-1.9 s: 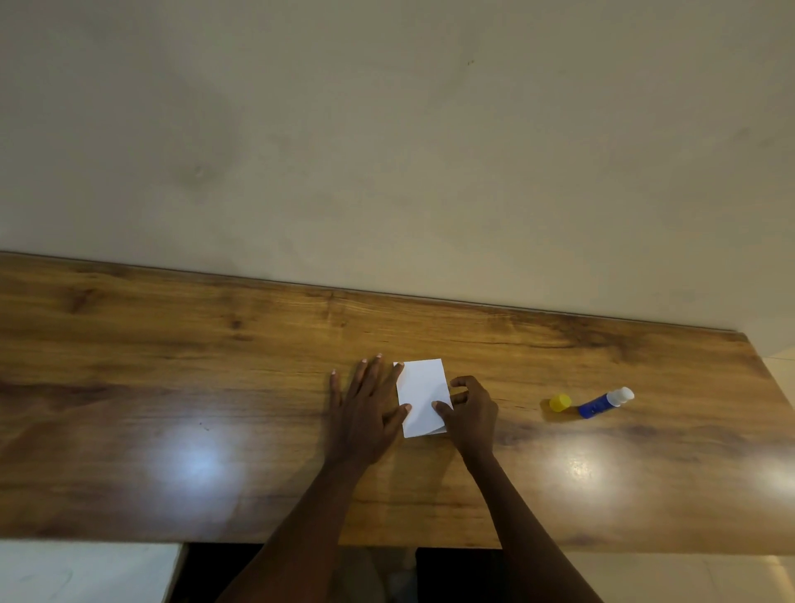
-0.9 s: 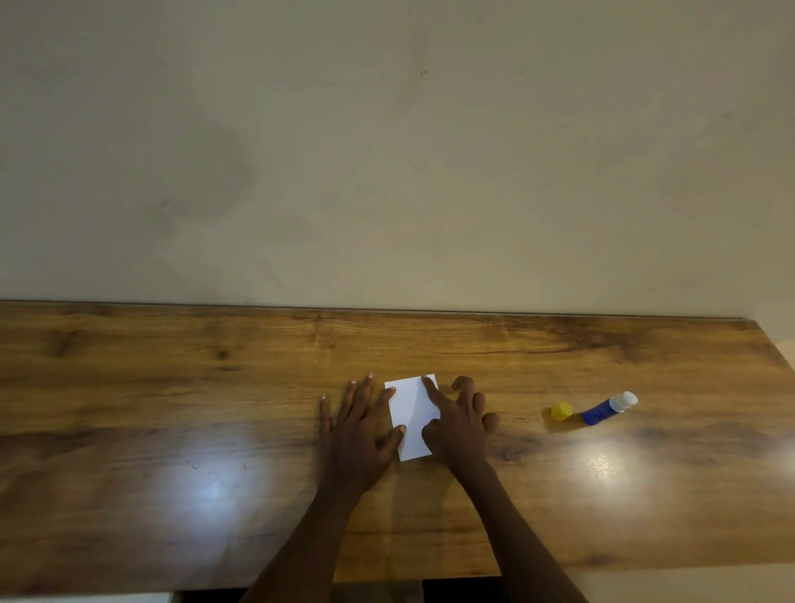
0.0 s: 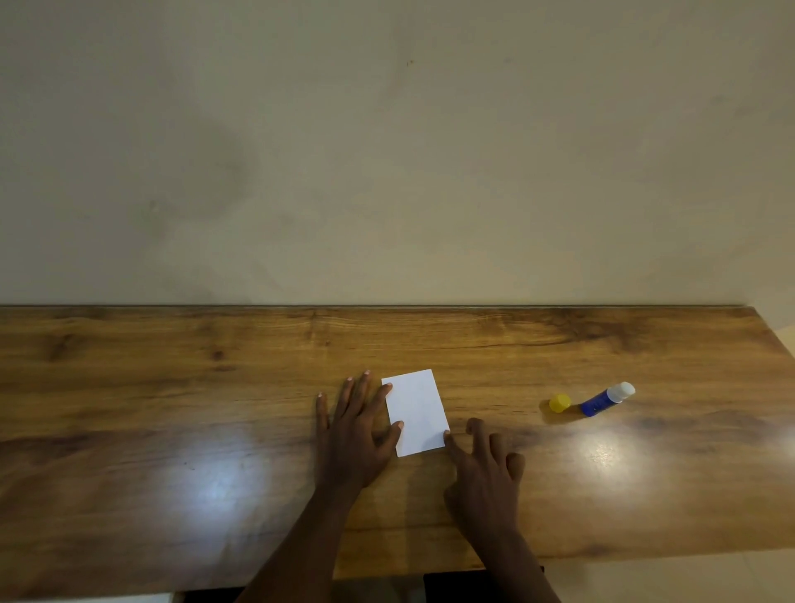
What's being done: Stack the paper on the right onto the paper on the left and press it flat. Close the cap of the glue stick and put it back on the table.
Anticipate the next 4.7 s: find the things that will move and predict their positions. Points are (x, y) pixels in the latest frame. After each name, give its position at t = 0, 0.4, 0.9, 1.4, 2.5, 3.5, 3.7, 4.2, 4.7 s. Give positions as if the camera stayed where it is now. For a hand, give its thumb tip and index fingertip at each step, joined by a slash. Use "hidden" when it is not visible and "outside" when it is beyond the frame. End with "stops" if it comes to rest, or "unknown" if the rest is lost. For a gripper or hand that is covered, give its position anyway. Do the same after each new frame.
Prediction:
white paper sheet: (416, 412) (416, 412) (416, 412) (416, 412) (416, 412) (418, 381) stops
left hand: (399, 420)/(384, 376) (399, 417)/(383, 374) (399, 416)/(377, 371) (398, 418)/(378, 372) (381, 410)/(375, 372) (386, 410)/(376, 370) (390, 411)/(374, 369) (519, 405)/(481, 349) (561, 390)/(554, 360)
right hand: (446, 470)/(441, 420) (416, 482)/(403, 447) (406, 413)/(392, 373) (443, 419)/(440, 375) (408, 414)/(391, 371) (416, 396)/(447, 375) (417, 395)/(449, 375) (589, 385)/(646, 365) (585, 395)/(591, 385)

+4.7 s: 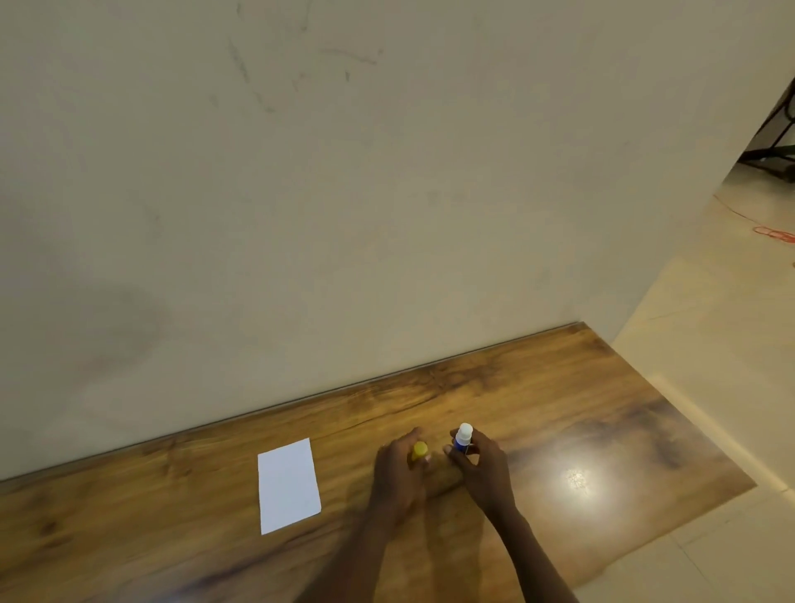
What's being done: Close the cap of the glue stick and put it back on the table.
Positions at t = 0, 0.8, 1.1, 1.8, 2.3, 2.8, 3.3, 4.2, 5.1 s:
blue glue stick: (462, 439) (205, 237) (95, 226) outside outside outside outside outside outside
yellow glue stick cap: (420, 450) (227, 352) outside hidden hidden hidden hidden hidden hidden
left hand: (425, 450)/(416, 420) (174, 180)/(204, 209) (54, 140)/(69, 155) outside outside outside outside outside outside
right hand: (446, 448)/(451, 436) (175, 227)/(195, 239) (41, 217)/(86, 236) outside outside outside outside (49, 55)/outside (19, 180)/(89, 173)

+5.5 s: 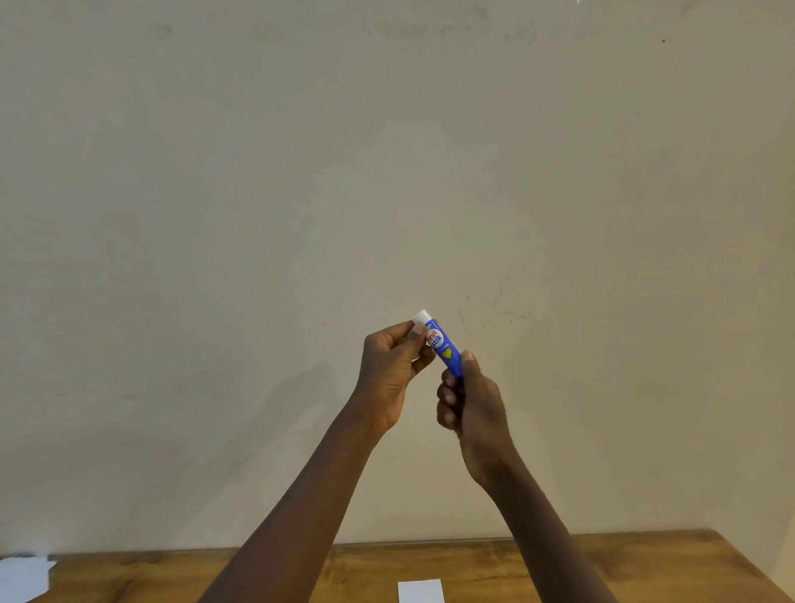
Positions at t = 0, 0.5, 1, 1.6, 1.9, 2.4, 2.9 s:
blue glue stick: (442, 346) (441, 347) (436, 353) (437, 356) (446, 363) (477, 424) (531, 560)
yellow glue stick cap: hidden hidden (408, 319) (422, 321) (432, 329) (476, 393) (535, 539)
left hand: (423, 324)/(432, 317) (421, 326)/(433, 318) (399, 311)/(411, 294) (418, 310)/(431, 290) (430, 319)/(445, 300) (480, 386)/(486, 358) (468, 506)/(457, 491)
right hand: (461, 354)/(442, 385) (458, 355)/(425, 379) (448, 368)/(438, 359) (446, 371)/(440, 362) (450, 380)/(446, 365) (464, 419)/(472, 417) (531, 563)/(533, 558)

